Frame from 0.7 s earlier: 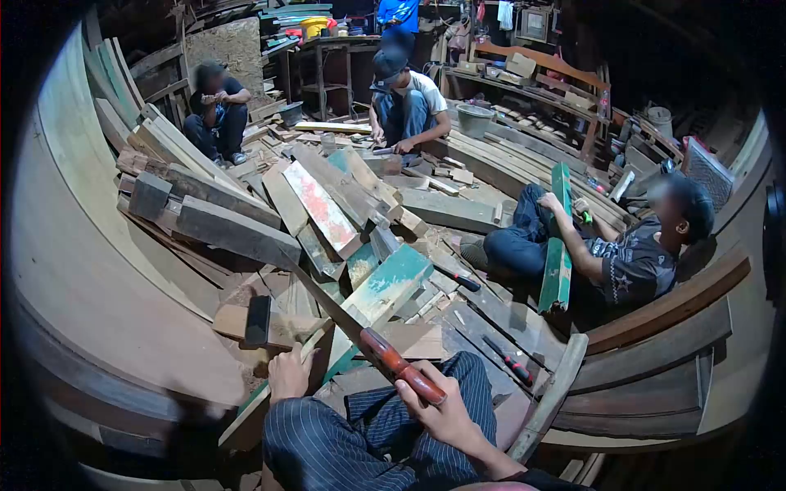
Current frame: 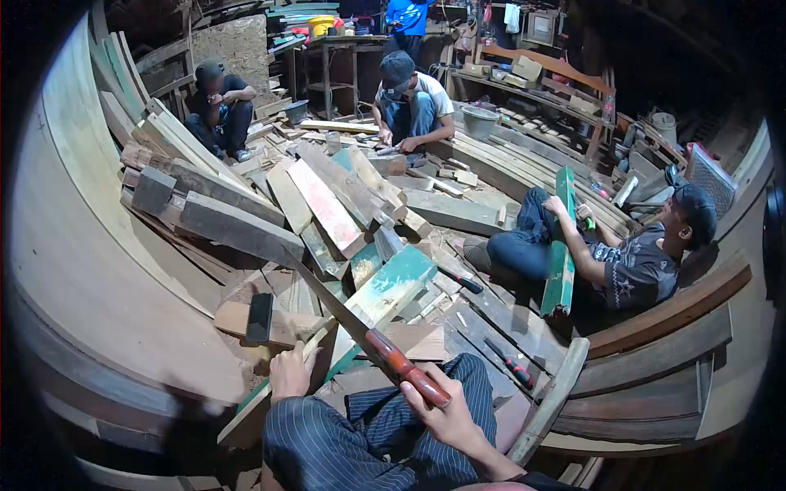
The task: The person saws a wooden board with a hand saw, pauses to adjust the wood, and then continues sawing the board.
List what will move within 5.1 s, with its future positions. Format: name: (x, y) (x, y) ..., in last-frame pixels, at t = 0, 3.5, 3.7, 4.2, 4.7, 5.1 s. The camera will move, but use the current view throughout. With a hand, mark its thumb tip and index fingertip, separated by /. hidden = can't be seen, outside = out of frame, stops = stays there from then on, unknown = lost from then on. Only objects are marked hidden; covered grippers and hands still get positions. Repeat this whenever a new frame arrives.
hand saw with red-brown handle: (368, 338) (373, 356) (366, 350) (372, 343) (348, 332) (361, 349)
right hand: (402, 388)/(407, 376) (395, 406)/(404, 391) (394, 404)/(403, 391) (408, 389)/(413, 380) (380, 386)/(390, 376) (395, 412)/(402, 391)

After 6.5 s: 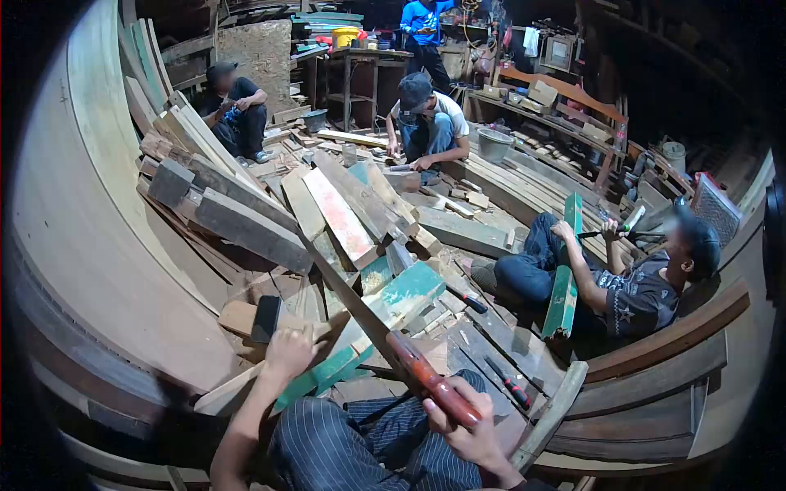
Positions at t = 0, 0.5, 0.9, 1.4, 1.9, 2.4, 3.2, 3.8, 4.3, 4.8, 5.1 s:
hand saw with red-brown handle: (388, 344) (381, 352) (386, 354) (390, 350) (390, 353) (403, 338) (401, 365) (369, 352) (362, 325) (377, 350) (384, 353)
short pale board with green painted side: (268, 371) (277, 383) (277, 384) (278, 384) (275, 386) (277, 381) (280, 381) (276, 388) (279, 383) (280, 385) (278, 390)
left hand: (326, 348)/(306, 337) (333, 358)/(313, 354) (335, 354)/(322, 351) (331, 354)/(318, 352) (328, 353)/(317, 350) (330, 350)/(315, 350) (328, 354)/(320, 350) (330, 358)/(315, 353) (326, 363)/(314, 350) (324, 366)/(316, 352) (324, 370)/(316, 351)
right hand: (420, 407)/(431, 388) (414, 408)/(422, 392) (421, 405)/(427, 393) (433, 397)/(434, 389) (432, 399)/(439, 388) (441, 403)/(450, 390) (423, 418)/(434, 401) (396, 418)/(402, 393) (383, 373)/(391, 362) (416, 410)/(430, 395) (417, 404)/(428, 394)

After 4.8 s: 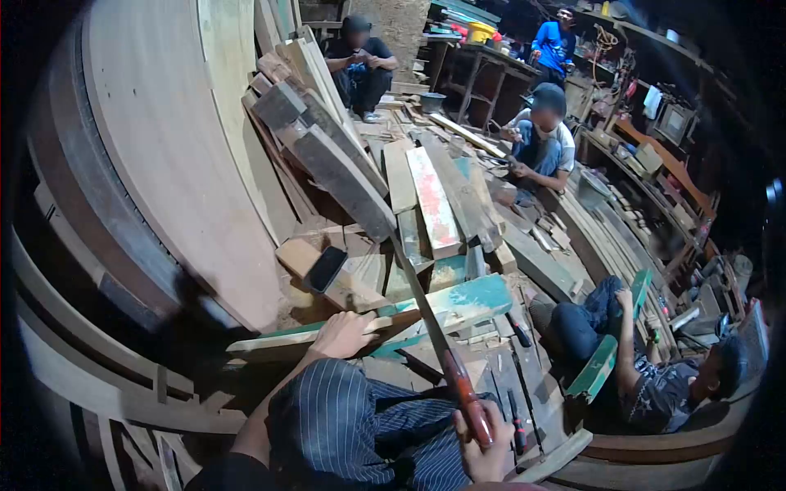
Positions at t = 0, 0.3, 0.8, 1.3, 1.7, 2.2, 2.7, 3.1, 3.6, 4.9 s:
hand saw with red-brown handle: (442, 344) (450, 349) (444, 325) (437, 310) (465, 355) (441, 308) (470, 355) (437, 302) (459, 344) (441, 313)
right hand: (452, 415)/(471, 405) (459, 409)/(472, 404) (458, 386)/(467, 383) (440, 377)/(451, 365) (480, 416)/(491, 409) (449, 356)/(454, 356) (494, 407)/(498, 406) (444, 358)/(456, 349) (483, 404)/(489, 396) (453, 376)/(458, 377)

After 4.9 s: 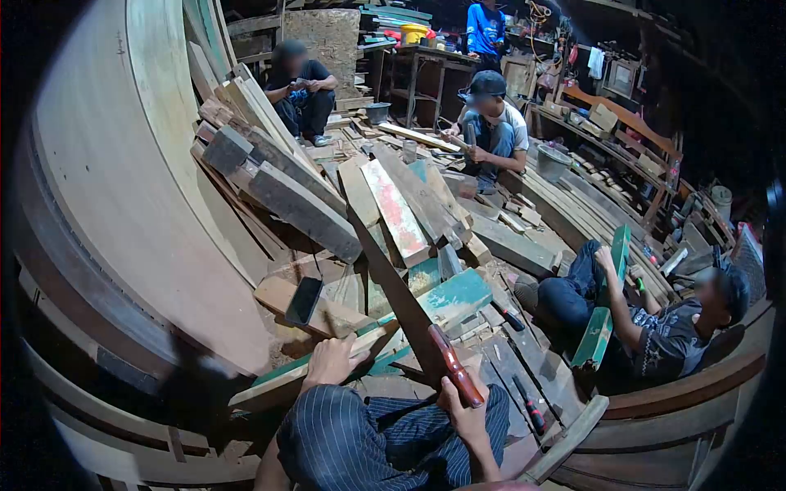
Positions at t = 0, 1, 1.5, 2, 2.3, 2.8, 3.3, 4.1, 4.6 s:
hand saw with red-brown handle: (418, 322) (420, 326) (426, 354) (438, 353) (437, 350) (439, 348) (439, 348) (433, 344) (425, 337)
right hand: (444, 380)/(449, 380) (450, 389)/(456, 385) (453, 409)/(463, 403) (476, 410)/(484, 403) (477, 407)/(485, 400) (481, 402)/(488, 394) (479, 398)/(484, 396) (471, 399)/(476, 390) (457, 390)/(466, 378)

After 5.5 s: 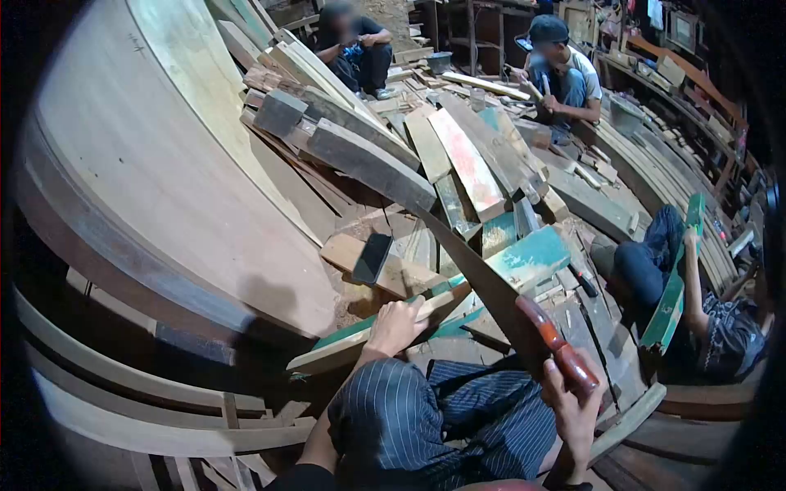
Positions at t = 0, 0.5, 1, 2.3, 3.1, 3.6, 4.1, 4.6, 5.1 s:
hand saw with red-brown handle: (510, 307) (528, 297) (538, 255) (520, 284) (479, 271) (527, 292) (529, 341) (508, 370) (500, 358)
short pale board with green painted side: (371, 334) (377, 327) (377, 330) (379, 329) (375, 329) (389, 317) (400, 335) stops
left hand: (426, 320)/(420, 304) (420, 320)/(418, 299) (421, 320)/(420, 297) (423, 320)/(423, 295) (428, 313)/(418, 297) (414, 308)/(420, 293) (429, 340)/(441, 320) (428, 338)/(450, 310) (423, 337)/(435, 313)
right hand: (545, 366)/(552, 363) (554, 326)/(555, 303) (567, 245)/(548, 230) (534, 315)/(532, 283) (488, 307)/(492, 297) (542, 339)/(541, 321) (536, 399)/(540, 391) (500, 434)/(516, 426) (500, 445)/(512, 437)

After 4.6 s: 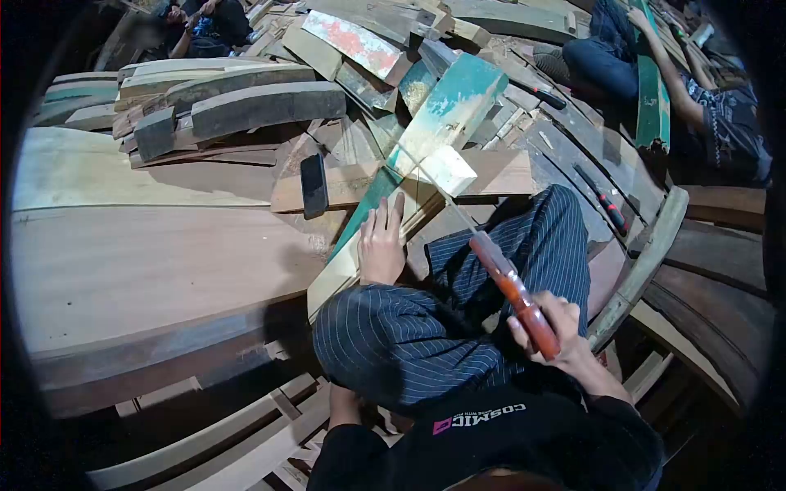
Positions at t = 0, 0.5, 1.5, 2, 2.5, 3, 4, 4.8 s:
hand saw with red-brown handle: (479, 239) (464, 228) (472, 236) (460, 236) (428, 192) (441, 205) (486, 240) (462, 233)
short pale board with green painted side: (368, 245) (367, 243) (365, 243) (363, 242) (364, 242) (365, 238) (350, 258) (348, 257)
left hand: (394, 234)/(397, 195) (389, 235)/(387, 206) (387, 233)/(389, 194) (384, 239)/(389, 195) (387, 236)/(386, 196) (388, 237)/(387, 202) (384, 234)/(381, 193) (382, 235)/(377, 198)
right hand: (505, 322)/(519, 306) (511, 334)/(521, 320) (512, 339)/(523, 321) (505, 343)/(512, 321) (459, 288)/(467, 250) (489, 294)/(493, 264) (526, 329)/(540, 317) (522, 324)/(531, 318)

